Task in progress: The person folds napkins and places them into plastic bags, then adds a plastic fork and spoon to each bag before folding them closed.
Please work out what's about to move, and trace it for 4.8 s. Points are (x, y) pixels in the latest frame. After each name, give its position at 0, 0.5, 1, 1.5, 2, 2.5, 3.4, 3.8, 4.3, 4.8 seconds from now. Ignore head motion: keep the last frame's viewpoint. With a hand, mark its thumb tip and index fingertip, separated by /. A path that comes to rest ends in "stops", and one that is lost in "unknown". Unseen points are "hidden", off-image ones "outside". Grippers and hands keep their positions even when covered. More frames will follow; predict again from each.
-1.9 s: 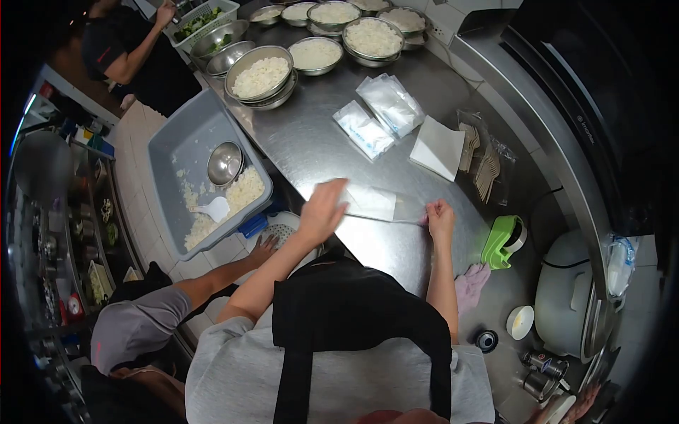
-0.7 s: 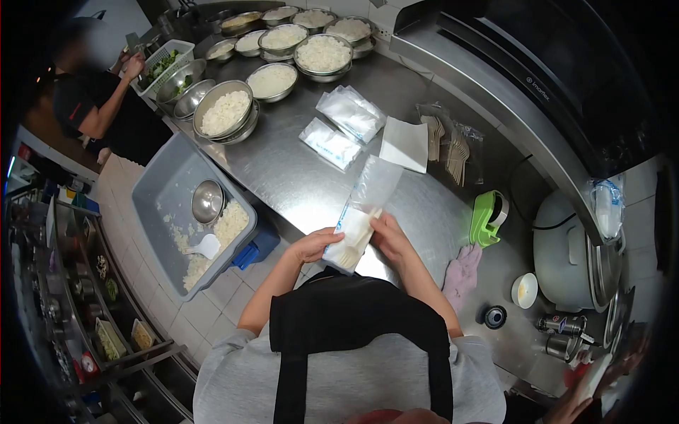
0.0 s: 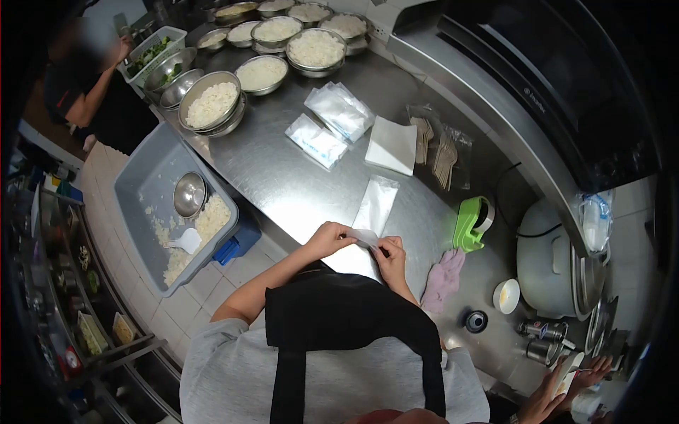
clear plastic bag with napkin and cutlery: (375, 209) (358, 218) (368, 215) (364, 213) (358, 215) (353, 215) (357, 216) (364, 212) (357, 218) (326, 136)
left hand: (353, 238)/(355, 233) (355, 220)/(349, 235) (344, 217)/(353, 221) (359, 239)/(372, 228) (357, 223)/(361, 226) (345, 215)/(347, 224) (353, 214)/(356, 223) (358, 212)/(365, 222) (345, 220)/(356, 227) (322, 140)/(327, 138)
right hand: (375, 246)/(374, 241) (385, 227)/(382, 232) (388, 224)/(384, 228) (383, 227)/(382, 233) (375, 228)/(379, 235) (485, 239)/(482, 240) (474, 249)/(472, 252) (434, 235)/(439, 220) (359, 217)/(386, 186) (399, 243)/(410, 224)

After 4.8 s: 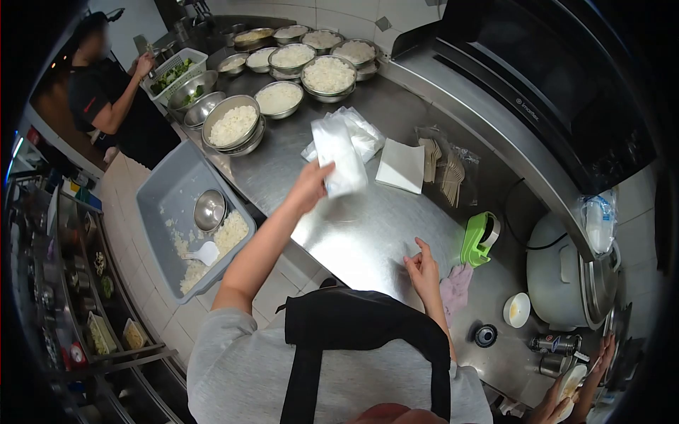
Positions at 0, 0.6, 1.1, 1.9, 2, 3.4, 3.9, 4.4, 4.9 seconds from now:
clear plastic bag with blue print: hidden hidden hidden hidden hidden hidden hidden (605, 243) (481, 275)
left hand: (333, 159)/(338, 158) (331, 220)/(336, 214) (350, 247)/(351, 231) (353, 248)/(349, 237) (352, 247)/(348, 237) (351, 254)/(352, 252) (453, 254)/(461, 250) (583, 256)/(598, 229) (534, 226)/(540, 219)
right hand: (406, 256)/(417, 238) (455, 292)/(461, 289) (431, 225)/(436, 222) (369, 270)/(373, 260) (368, 270)/(372, 260) (596, 251)/(602, 249) (599, 230)/(603, 233) (620, 243)/(619, 247) (492, 314)/(495, 316)

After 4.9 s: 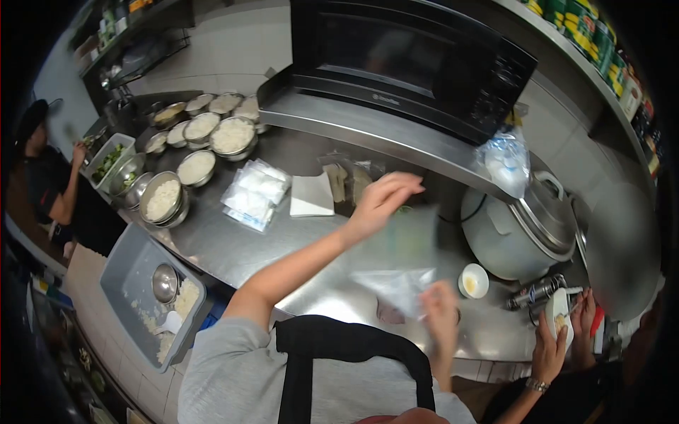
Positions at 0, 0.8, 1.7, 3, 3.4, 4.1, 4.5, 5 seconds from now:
clear plastic bag with blue print: (396, 260) (337, 298) (287, 330) (258, 336) (286, 301) (259, 360) (261, 361) (265, 306)
left hand: (410, 192)/(418, 185) (328, 279)/(328, 284) (281, 311)/(276, 311) (265, 314)/(264, 306) (309, 302)/(304, 298) (243, 347)/(242, 348) (237, 345)/(241, 342) (247, 268)/(253, 269)
right hand: (423, 290)/(428, 291) (357, 286)/(356, 289) (307, 318)/(306, 323) (281, 321)/(289, 321) (316, 292)/(325, 295) (258, 339)/(259, 335) (274, 350)/(268, 340) (308, 277)/(303, 267)

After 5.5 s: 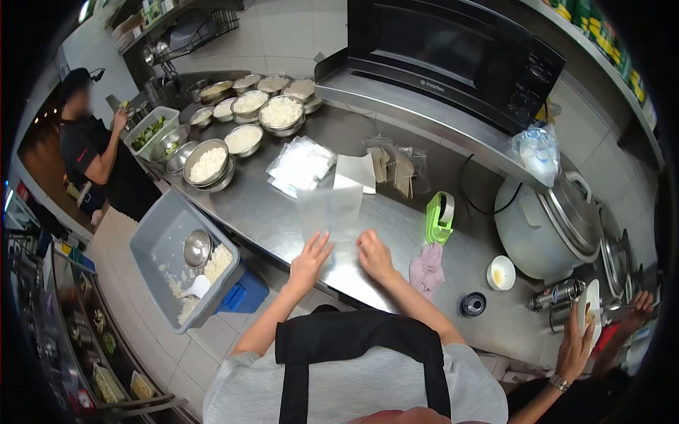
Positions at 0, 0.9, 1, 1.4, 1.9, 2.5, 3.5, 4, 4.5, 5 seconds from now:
clear plastic bag with blue print: (330, 224) (344, 233) stops
white paper napkin: (355, 172) (352, 171) (353, 172) (322, 189) (366, 233) (344, 233) (307, 276) (299, 298) (292, 306) (283, 297)
left hand: (313, 258)/(332, 241) (283, 254)/(292, 249) (286, 247)/(296, 242) (291, 192)/(315, 197) (360, 212)/(375, 223) (326, 221)/(347, 225) (301, 247)/(317, 258) (292, 269)/(309, 279) (283, 278)/(301, 291) (272, 269)/(290, 277)
right hand: (363, 248)/(361, 243) (358, 181)/(359, 181) (361, 181)/(361, 182) (325, 204)/(328, 202) (353, 252)/(354, 247) (356, 234)/(361, 232) (454, 310)/(479, 296) (437, 327)/(465, 310) (403, 354)/(401, 364) (410, 344)/(431, 333)

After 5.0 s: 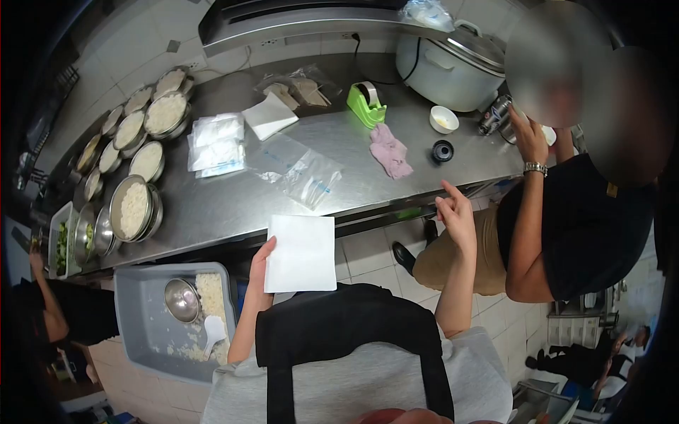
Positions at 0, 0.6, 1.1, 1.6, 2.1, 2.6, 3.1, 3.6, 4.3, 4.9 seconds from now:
white paper napkin: (301, 253) (304, 231) (311, 215) (306, 200) (273, 169) (278, 178) (274, 195) (274, 191) (336, 158) (367, 143)
left hand: (273, 236)/(292, 231) (277, 211)/(300, 209) (286, 194)/(306, 191) (274, 181)/(292, 180) (247, 169)/(265, 163) (256, 188)/(271, 173) (250, 210)/(262, 191) (258, 197)/(266, 192) (328, 164)/(329, 163) (341, 192)/(345, 195)
right hand: (438, 196)/(443, 179) (417, 186)/(422, 167) (412, 174)/(413, 156) (372, 169)/(373, 168) (300, 190)/(290, 178) (291, 164)/(293, 168) (276, 179)/(277, 182) (280, 178)/(282, 179) (345, 160)/(347, 158) (371, 131)/(371, 131)

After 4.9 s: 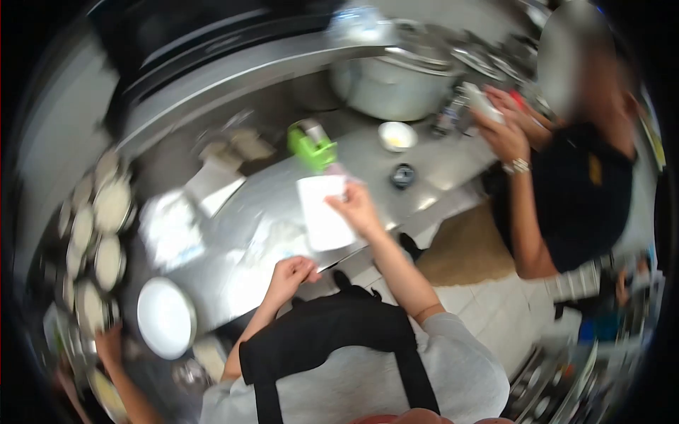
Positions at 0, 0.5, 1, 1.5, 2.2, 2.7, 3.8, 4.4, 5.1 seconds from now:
clear plastic bag with blue print: (265, 240) (265, 240) (250, 235) (276, 228) (258, 244) stops
white paper napkin: (325, 212) (282, 234) (329, 221) (288, 230) (234, 257) stops
beige plastic fork: hidden hidden hidden hidden hidden hidden (243, 154) (246, 279) (236, 287)
beige plastic spoon: hidden hidden hidden hidden hidden hidden hidden (238, 165) (247, 194)
left hand: (311, 262)/(315, 262) (249, 248)/(248, 242) (289, 256)/(282, 237) (310, 248)/(309, 219) (296, 266)/(299, 245) (236, 258)/(227, 246) (256, 253)/(236, 237) (219, 265)/(222, 253) (203, 291)/(210, 274)
right hand: (325, 195)/(325, 192) (302, 237)/(292, 226) (349, 224)/(333, 214) (313, 238)/(297, 232) (251, 248)/(233, 247) (275, 246)/(259, 243) (247, 166)/(251, 169) (254, 185)/(254, 186) (265, 208)/(268, 209)

